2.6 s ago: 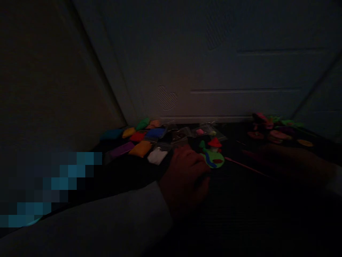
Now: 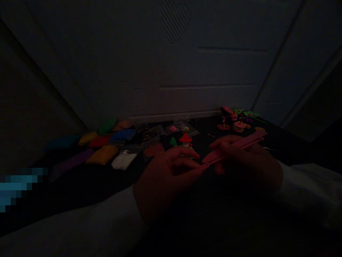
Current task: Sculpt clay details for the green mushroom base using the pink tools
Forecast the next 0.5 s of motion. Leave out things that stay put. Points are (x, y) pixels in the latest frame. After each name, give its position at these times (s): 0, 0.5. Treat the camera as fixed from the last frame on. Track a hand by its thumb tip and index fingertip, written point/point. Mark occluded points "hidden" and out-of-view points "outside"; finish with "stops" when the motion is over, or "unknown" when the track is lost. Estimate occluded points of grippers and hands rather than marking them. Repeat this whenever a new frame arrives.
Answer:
thin pink sculpting stick: (232, 152) (240, 158)
flat pink sculpting knife: (234, 147) (236, 154)
left hand: (206, 170)/(199, 158) (204, 172)/(205, 168)
right hand: (220, 144)/(211, 147) (217, 156)/(208, 156)

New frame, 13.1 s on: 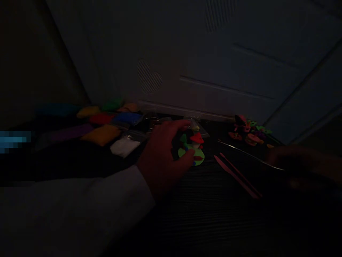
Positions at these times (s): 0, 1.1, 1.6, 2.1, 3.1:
green clay base with red mushroom: (192, 153) (192, 153) (195, 151) (194, 148) (193, 146)
left hand: (193, 150)/(191, 125) (191, 167)/(195, 124) (191, 162)/(195, 156) (190, 161)/(199, 157) (190, 159)/(197, 154)
right hand: (287, 173)/(266, 166) (278, 189)/(267, 180) (276, 186)/(266, 177) (276, 187)/(266, 177) (273, 184)/(264, 177)

